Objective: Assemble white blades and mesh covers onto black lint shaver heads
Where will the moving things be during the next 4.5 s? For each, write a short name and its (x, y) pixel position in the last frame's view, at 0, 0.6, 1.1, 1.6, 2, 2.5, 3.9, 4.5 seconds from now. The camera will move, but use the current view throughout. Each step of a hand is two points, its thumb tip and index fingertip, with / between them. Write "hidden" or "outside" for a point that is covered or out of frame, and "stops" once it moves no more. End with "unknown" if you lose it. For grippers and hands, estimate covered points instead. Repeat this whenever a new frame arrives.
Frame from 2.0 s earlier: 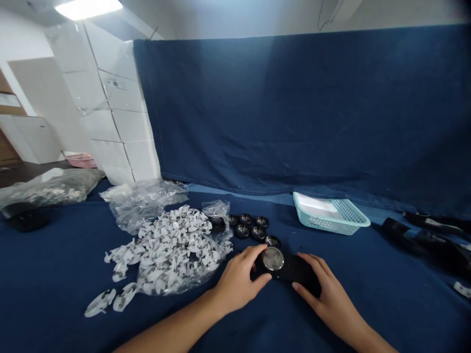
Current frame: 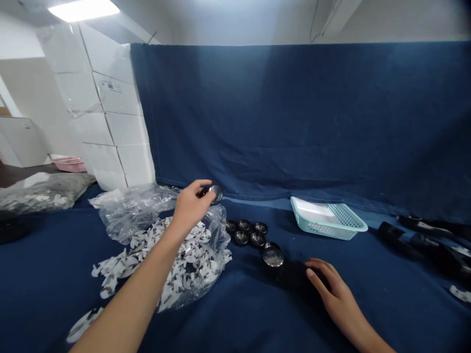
pair of black mesh covers: (210, 193) (234, 207) (244, 213) (248, 214) (249, 214) (244, 225) hidden hidden
left hand: (214, 195)/(214, 186) (224, 196)/(229, 197) (228, 203)/(242, 207) (245, 203)/(244, 207) (260, 222)/(255, 211) (251, 231)/(247, 223) (246, 232)/(245, 222) (251, 231)/(248, 224)

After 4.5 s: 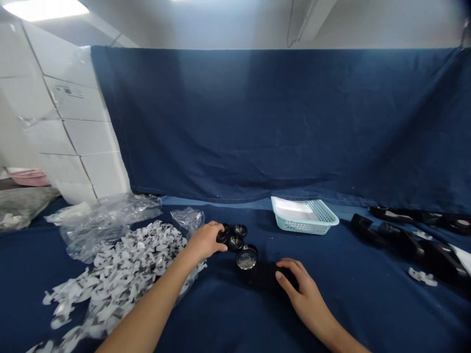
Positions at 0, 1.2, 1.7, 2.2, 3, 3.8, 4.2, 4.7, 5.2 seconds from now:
round black mesh cover: (222, 236) (213, 226) (203, 239) hidden hidden hidden hidden hidden hidden
round black mesh cover: (240, 230) (240, 230) (240, 230) (240, 230) (240, 230) (240, 230) (241, 229) (235, 197) (225, 206)
left hand: (228, 237)/(225, 230) (217, 233)/(217, 224) (213, 238)/(211, 232) (225, 219)/(224, 213) (231, 223)/(230, 218) (237, 214)/(237, 207) (253, 230)/(252, 223) (243, 202)/(242, 195) (231, 209)/(230, 203)
right hand: (279, 272)/(275, 266) (271, 297)/(269, 265) stops

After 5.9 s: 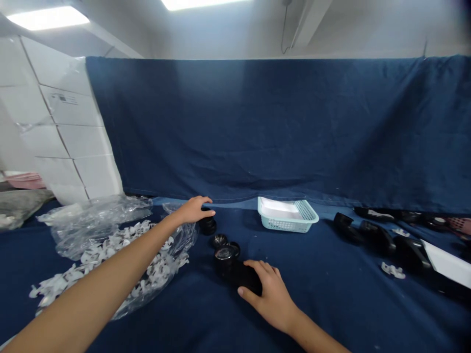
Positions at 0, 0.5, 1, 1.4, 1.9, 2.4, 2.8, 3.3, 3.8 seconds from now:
black lint shaver: (240, 275) (236, 277) (236, 274) (237, 275) (237, 274) (233, 285) stops
round black mesh cover: (219, 240) (222, 240) (212, 204) (208, 205) (207, 208) hidden hidden hidden hidden
round black mesh cover: (233, 249) (233, 249) (233, 249) (233, 249) (233, 249) (233, 249) (234, 244) (200, 200) (203, 212)
left hand: (211, 209)/(212, 203) (214, 250)/(228, 240) (215, 208)/(217, 200) (210, 208)/(210, 201) (208, 208)/(209, 201) (228, 238)/(232, 231) (233, 253)/(239, 238) (205, 202)/(206, 197) (204, 200)/(203, 193)
right hand: (243, 289)/(243, 266) (243, 293)/(241, 268) (241, 290)/(241, 267) (241, 290)/(241, 267) (242, 290)/(241, 267) (239, 306)/(237, 275) (238, 303)/(236, 275) stops

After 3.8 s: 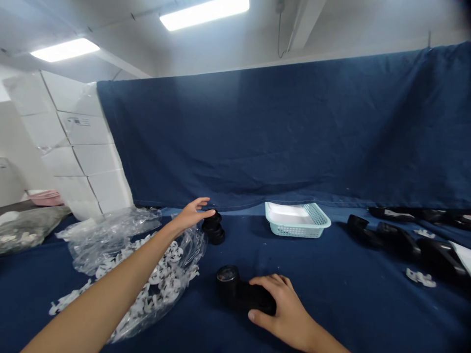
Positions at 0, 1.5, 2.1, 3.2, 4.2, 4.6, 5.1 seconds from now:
black lint shaver: (246, 294) (236, 289) stops
black lint shaver: hidden hidden hidden hidden (266, 218) (266, 218) (291, 216)
clear plastic bag of white blades: (158, 279) (158, 279) (147, 295) (164, 289) (157, 246) (153, 250) (151, 255)
left hand: (212, 208)/(211, 201) (148, 260)/(154, 259) (145, 266)/(143, 272) (137, 262)/(138, 268) (150, 261)/(154, 259) (131, 261)/(131, 262) (120, 258)/(123, 248)
right hand: (251, 316)/(249, 287) (234, 299)/(231, 266) (163, 258)/(164, 249) (177, 246)/(179, 241) (149, 211)/(151, 204) (166, 228)/(169, 226) (285, 212)/(290, 209)

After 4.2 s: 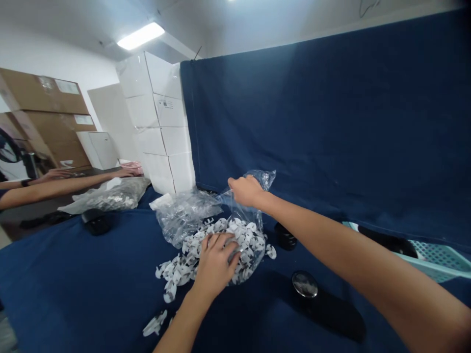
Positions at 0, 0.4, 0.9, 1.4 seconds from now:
clear plastic bag of white blades: (237, 233) (232, 236) (234, 241) (242, 245)
left hand: (237, 250)/(239, 247) (217, 243)/(216, 243) (212, 239)/(212, 229) (213, 238)/(216, 234)
right hand: (230, 196)/(230, 190) (282, 229)/(277, 225) (377, 226)/(383, 224) (381, 226)/(383, 224)

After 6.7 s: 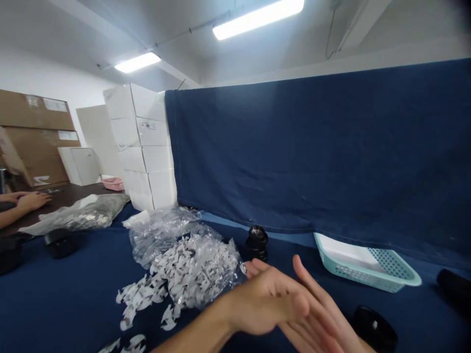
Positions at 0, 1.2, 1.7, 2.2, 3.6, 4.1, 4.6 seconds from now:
left hand: (266, 248)/(275, 265) (375, 328)/(360, 300) (371, 320)/outside (304, 258)/(326, 295) (338, 275)/(357, 323) unknown
right hand: (300, 272)/(263, 261) (316, 242)/(316, 244) unknown

